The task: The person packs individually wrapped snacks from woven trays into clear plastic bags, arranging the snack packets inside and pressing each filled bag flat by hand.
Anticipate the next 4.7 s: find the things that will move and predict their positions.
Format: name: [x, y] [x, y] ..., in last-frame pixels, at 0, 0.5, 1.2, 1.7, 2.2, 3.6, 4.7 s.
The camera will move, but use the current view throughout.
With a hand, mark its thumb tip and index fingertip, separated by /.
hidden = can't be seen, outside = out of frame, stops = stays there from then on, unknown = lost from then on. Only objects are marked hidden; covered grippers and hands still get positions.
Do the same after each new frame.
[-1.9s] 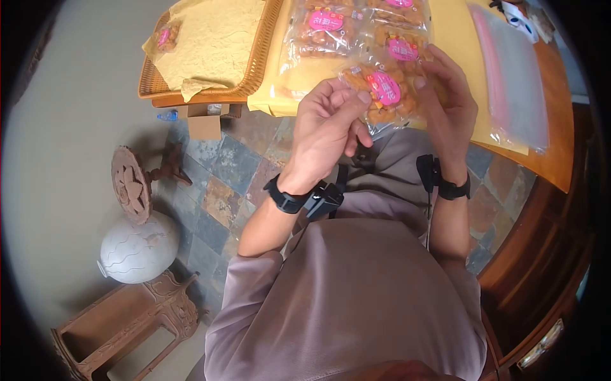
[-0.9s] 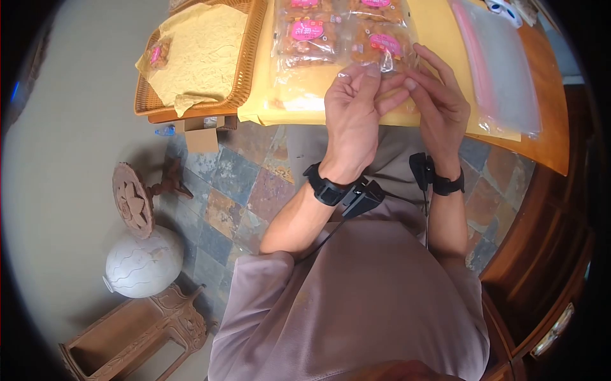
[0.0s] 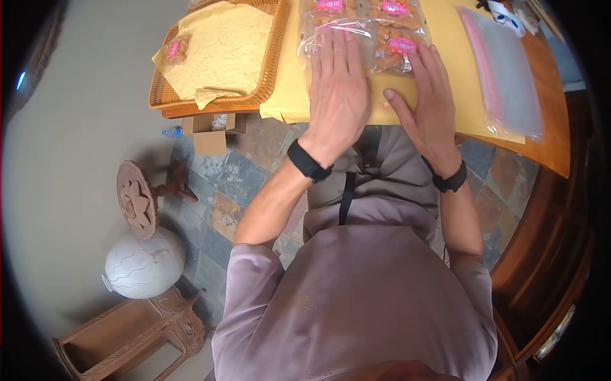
snack packet with pink label: [398, 50] [398, 50] [398, 50] [398, 50] [398, 50] [411, 154] [447, 147]
clear plastic bag filled with snacks: [367, 33] [367, 33] [367, 33] [367, 33] [366, 38] [373, 101] [394, 107]
left hand: [364, 80]/[351, 38] [368, 71]/[352, 25] [367, 64]/[357, 19] [309, 89]/[298, 87] [303, 88]/[288, 77] [320, 165]/[329, 167] [358, 150]/[362, 146]
right hand: [391, 89]/[411, 50] [381, 80]/[393, 32] [379, 78]/[380, 30] [422, 85]/[448, 47] [433, 94]/[438, 65] [427, 150]/[412, 144] [460, 128]/[441, 145]

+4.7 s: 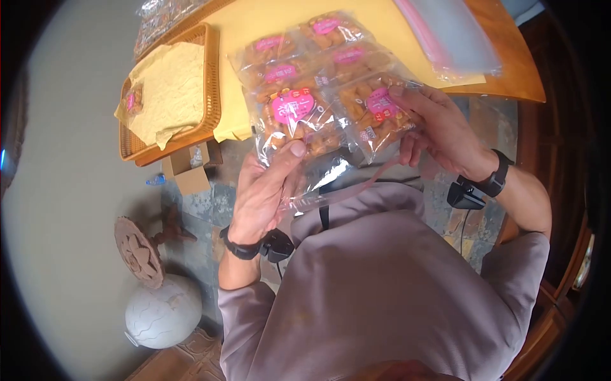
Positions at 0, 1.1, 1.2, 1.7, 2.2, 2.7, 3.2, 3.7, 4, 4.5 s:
snack packet with pink label: [378, 107] hidden hidden [530, 63] [529, 57] [528, 55] stops
clear plastic bag filled with snacks: [323, 90] [533, 41] [519, 47] [495, 35] [502, 29] [496, 27] [496, 30] stops
left hand: [298, 143]/[306, 138] [544, 42]/[537, 49] [536, 53]/[535, 65] [515, 106]/[513, 109] [516, 54]/[513, 35] [513, 68]/[507, 32] [516, 61]/[507, 24] [388, 46]/[384, 25] [347, 136]/[341, 133] [347, 137]/[321, 121]

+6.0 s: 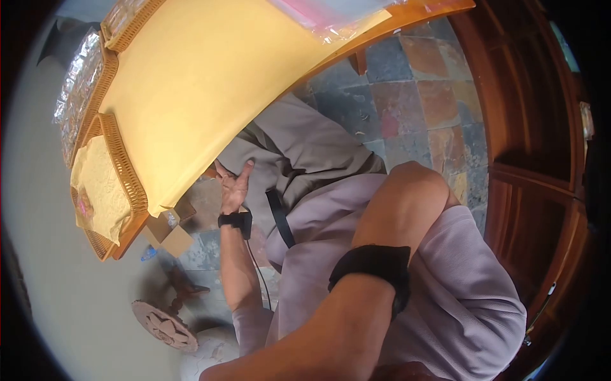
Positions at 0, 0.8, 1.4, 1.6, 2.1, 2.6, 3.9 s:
left hand: [252, 163]/[214, 162] [235, 182]/[206, 184] [258, 186]/[238, 176] [267, 195]/[252, 169] [198, 158]/[192, 135] outside outside

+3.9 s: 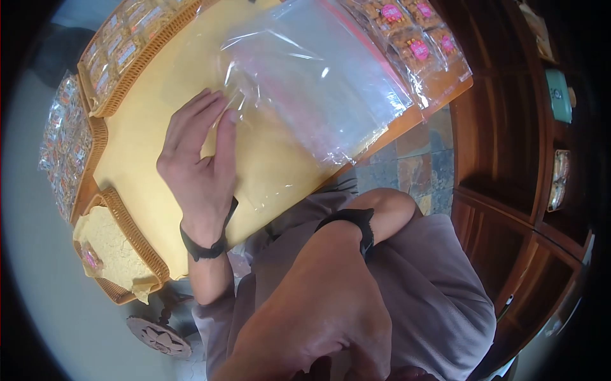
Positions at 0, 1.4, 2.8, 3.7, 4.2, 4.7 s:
empty clear plastic bag: [296, 95] [146, 199] [162, 160] [162, 171] [157, 172] [157, 170]
left hand: [227, 116]/[225, 100] outside outside outside outside outside
right hand: outside [250, 186]/[254, 164] [265, 144]/[268, 104] [269, 153]/[272, 109] [264, 153]/[268, 109] [265, 148]/[269, 105]

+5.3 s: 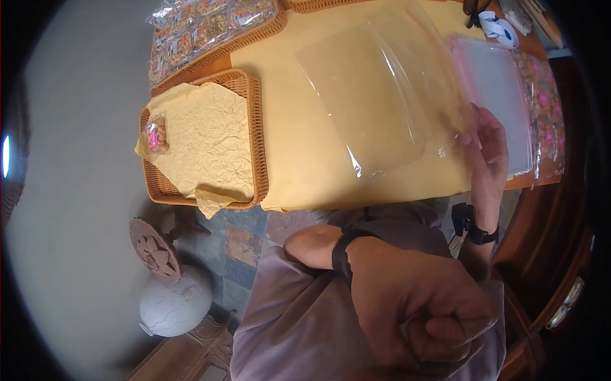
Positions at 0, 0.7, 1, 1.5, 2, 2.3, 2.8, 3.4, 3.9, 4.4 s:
empty clear plastic bag: [387, 86] [389, 96] [399, 88] [404, 98] [389, 105] [398, 114] [396, 150] [452, 88] [409, 76] [400, 107]
left hand: outside/[427, 333] [383, 378]/[410, 332] [449, 196]/[412, 169] [425, 171]/[391, 160] [418, 171]/[383, 160] [410, 166]/[381, 162] [405, 232]/[409, 224] [440, 213]/[443, 163] [438, 174]/[446, 139] [394, 140]/[404, 121]
right hand: [465, 135]/[476, 109] [464, 140]/[477, 113] [464, 141]/[478, 113] [468, 145]/[482, 122] [454, 153]/[464, 127] [436, 177]/[454, 134] [445, 197]/[446, 183] [498, 91]/[492, 100] [476, 135]/[463, 146] [468, 143]/[454, 148]

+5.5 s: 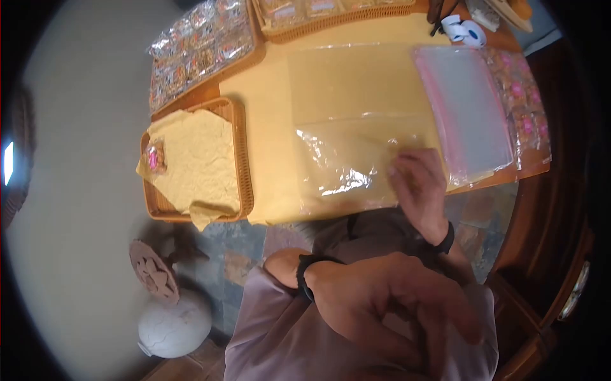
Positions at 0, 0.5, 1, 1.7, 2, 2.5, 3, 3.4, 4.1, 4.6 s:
left hand: [409, 365]/[468, 343] [388, 363]/[476, 316] [397, 347]/[425, 338] [367, 334]/[395, 275] [356, 337]/[383, 280] [389, 224]/[361, 189] [358, 161]/[323, 153] [285, 265]/[265, 255] [257, 204]/[252, 186] [190, 222]/[174, 210]
right hand: [398, 170]/[402, 161] [390, 165]/[393, 159] stops

